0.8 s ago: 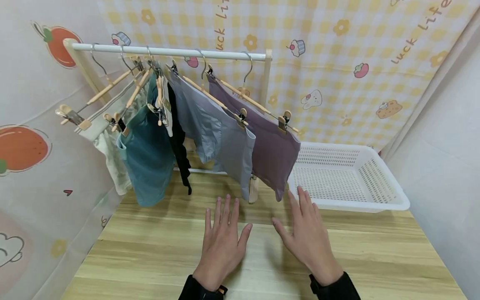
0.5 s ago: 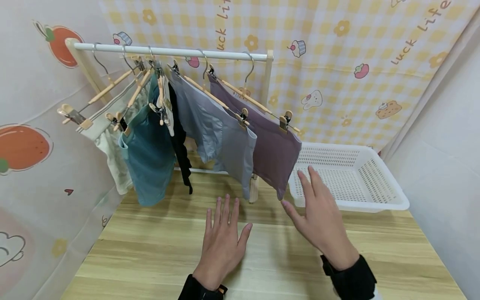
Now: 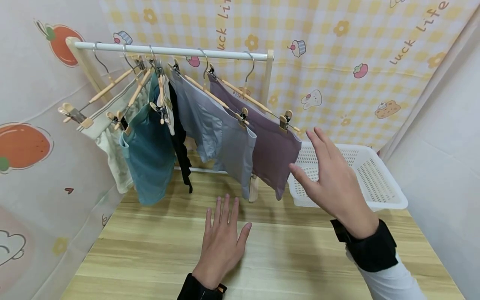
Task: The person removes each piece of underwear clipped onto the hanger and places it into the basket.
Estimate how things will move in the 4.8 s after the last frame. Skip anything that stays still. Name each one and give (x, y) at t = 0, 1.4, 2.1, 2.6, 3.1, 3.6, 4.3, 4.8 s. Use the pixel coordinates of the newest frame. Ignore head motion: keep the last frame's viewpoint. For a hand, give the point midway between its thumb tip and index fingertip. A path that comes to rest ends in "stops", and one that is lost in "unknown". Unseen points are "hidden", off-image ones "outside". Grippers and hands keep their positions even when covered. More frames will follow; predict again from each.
purple underwear: (272, 148) (274, 150) (276, 150) (281, 144) (286, 157) (300, 181) (309, 217) (302, 234)
wooden clip hanger: (245, 96) (245, 95) (247, 95) (254, 86) (272, 106) (294, 137) (297, 186) (285, 212)
right hand: (298, 148) (268, 113) (273, 112) (283, 107) (302, 128) (329, 163) (334, 207) (322, 229)

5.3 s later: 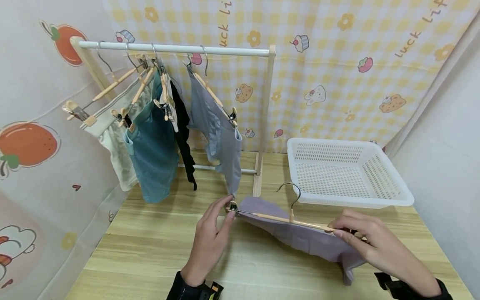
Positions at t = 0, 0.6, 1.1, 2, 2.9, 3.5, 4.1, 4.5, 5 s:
purple underwear: (301, 237) (299, 242) (294, 242) (294, 244) (294, 244) (295, 249) (297, 250) (295, 245) (295, 245)
wooden clip hanger: (292, 221) (294, 224) (288, 222) (283, 221) (279, 219) (266, 227) (265, 228) (260, 223) (260, 223)
left hand: (231, 205) (232, 210) (228, 208) (222, 208) (235, 204) (263, 226) (264, 231) (258, 226) (258, 226)
right hand: (332, 235) (335, 236) (327, 234) (322, 232) (317, 231) (304, 236) (302, 231) (313, 226) (318, 228)

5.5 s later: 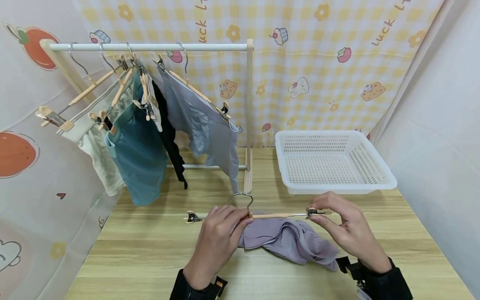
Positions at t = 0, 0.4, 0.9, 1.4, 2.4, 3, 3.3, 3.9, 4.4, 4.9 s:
purple underwear: (289, 240) (289, 240) (289, 240) (289, 240) (269, 234) (269, 235) (269, 239) (272, 248) (297, 230) (335, 189)
left hand: (250, 220) (248, 219) (245, 219) (242, 217) stops
right hand: (307, 216) (306, 215) (304, 209) (312, 190) (268, 236) (270, 242) (274, 240) (280, 237) (299, 214) (338, 167)

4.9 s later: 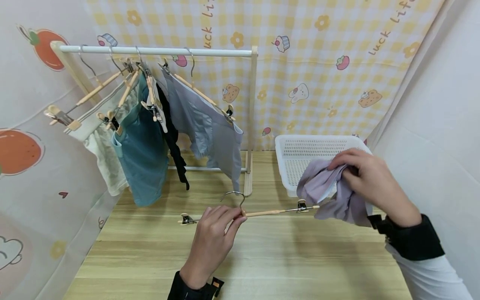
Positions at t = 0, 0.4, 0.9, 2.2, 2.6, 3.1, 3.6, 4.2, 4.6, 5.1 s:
purple underwear: (335, 190) (341, 157) (332, 152) (315, 176) stops
wooden clip hanger: (245, 215) (247, 215) (247, 215) (250, 216) (249, 215) (248, 213) (248, 212) (262, 164) (272, 108) (259, 94)
right hand: (337, 169) (347, 129) (335, 127) (287, 156) (262, 192) (256, 216) (258, 214) (273, 166) (282, 116) (268, 98)

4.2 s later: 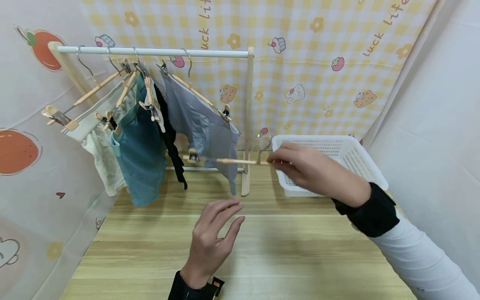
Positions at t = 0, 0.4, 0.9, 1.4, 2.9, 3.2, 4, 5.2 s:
wooden clip hanger: (259, 163) (268, 108) (254, 94) (239, 81) (234, 86) stops
light gray-blue underwear: (205, 125) (205, 125) (205, 125) (205, 125) (204, 128) (204, 129) (208, 133) (273, 215)
wooden clip hanger: (189, 88) (189, 88) (189, 88) (189, 88) (189, 88) (190, 88) (187, 84) (258, 186)
left hand: (240, 213) (242, 213) (239, 212) (238, 212) (237, 215) (236, 215) (235, 217) (202, 199)
right hand: (269, 165) (278, 116) (264, 98) (250, 85) (208, 107) (212, 107) (214, 102) (294, 191)

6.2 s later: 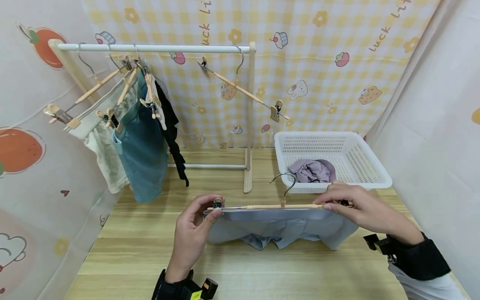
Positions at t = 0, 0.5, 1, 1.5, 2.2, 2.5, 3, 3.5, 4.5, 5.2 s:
light gray-blue underwear: (281, 227) (280, 228) (289, 235) (290, 234) (287, 236) (286, 238) (287, 238) (286, 236) (286, 234) (284, 239)
wooden clip hanger: (283, 206) (281, 207) (279, 207) (278, 204) (265, 211) (258, 215) (257, 217) (252, 215) (251, 212) (251, 210)
left hand: (217, 206) (216, 206) (214, 206) (216, 198) (246, 210) (254, 216) (255, 218) (251, 216) stops
right hand: (318, 207) (316, 209) (313, 210) (313, 207) (301, 213) (293, 217) (292, 216) (303, 214) (312, 210) (310, 208)

